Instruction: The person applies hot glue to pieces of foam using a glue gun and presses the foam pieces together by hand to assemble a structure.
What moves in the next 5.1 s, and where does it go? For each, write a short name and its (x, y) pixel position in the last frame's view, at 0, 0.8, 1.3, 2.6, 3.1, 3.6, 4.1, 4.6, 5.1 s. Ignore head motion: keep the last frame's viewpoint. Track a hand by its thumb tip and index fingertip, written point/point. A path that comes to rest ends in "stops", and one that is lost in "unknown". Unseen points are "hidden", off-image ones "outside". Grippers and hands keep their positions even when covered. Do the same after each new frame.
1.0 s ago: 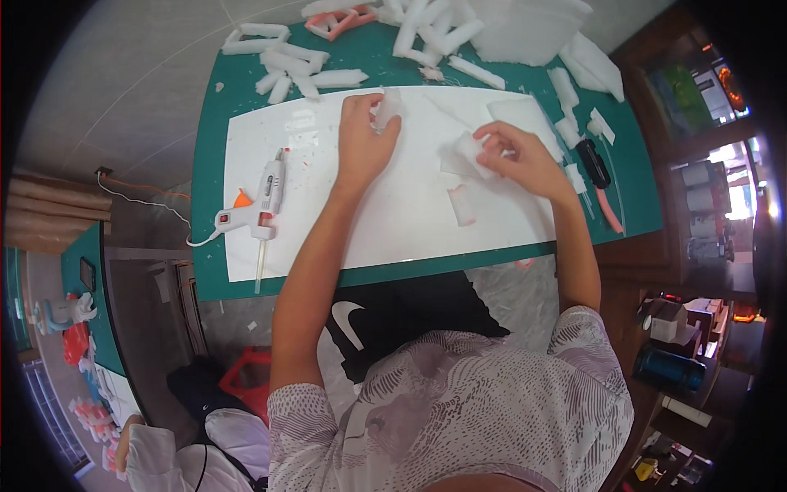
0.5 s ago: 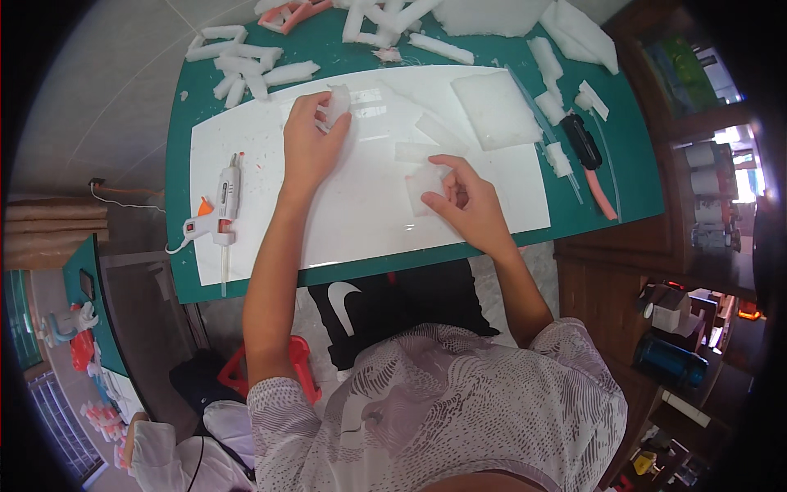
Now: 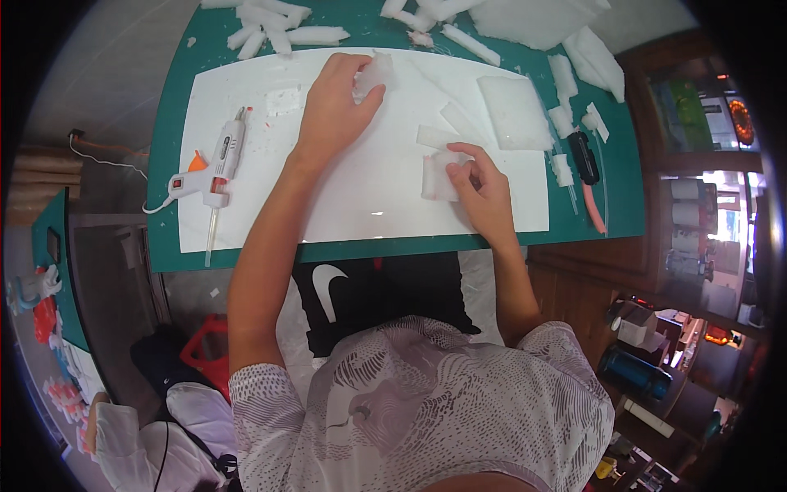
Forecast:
small white foam block: (374, 76) (343, 72) (344, 7) (377, 19) stops
chunky white foam piece: (449, 175) (434, 196) (435, 195) (435, 163) (431, 152) (424, 160) (420, 161) stops
white foam strip with pink edge: (429, 177) hidden hidden hidden (418, 152) (415, 156) (409, 159) stops
left hand: (380, 87)/(369, 60) (333, 83)/(328, 64) (334, 10)/(335, 5) (400, 129)/(415, 111) (413, 171)/(421, 141) (413, 178)/(417, 143) (413, 182)/(411, 151) (417, 176)/(402, 146) (425, 175)/(405, 147)
right hand: (446, 168)/(448, 151) (417, 209)/(432, 180) (421, 208)/(432, 173) (429, 184)/(431, 136) (431, 169)/(435, 128) (428, 176)/(433, 150) (425, 179)/(431, 154) (410, 193)/(429, 155) (414, 188)/(431, 154)

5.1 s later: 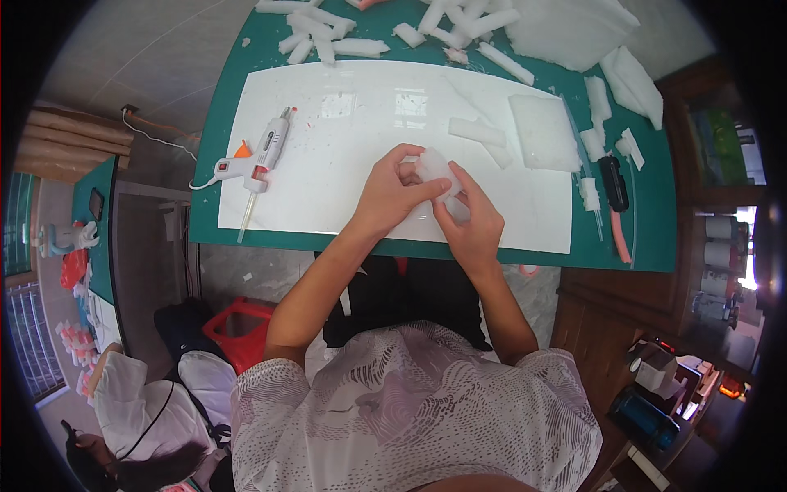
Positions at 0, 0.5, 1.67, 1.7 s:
chunky white foam piece: (439, 172) (454, 185) (385, 164) (380, 161)
white foam strip with pink edge: (428, 170) (442, 187) (371, 164) (366, 161)
left hand: (447, 185)/(433, 158) (342, 209)/(338, 174) (376, 173)/(357, 146) (373, 172)/(354, 146)
right hand: (437, 197)/(455, 165) (453, 201)/(459, 171) (480, 162)/(486, 131) (486, 156)/(491, 126)

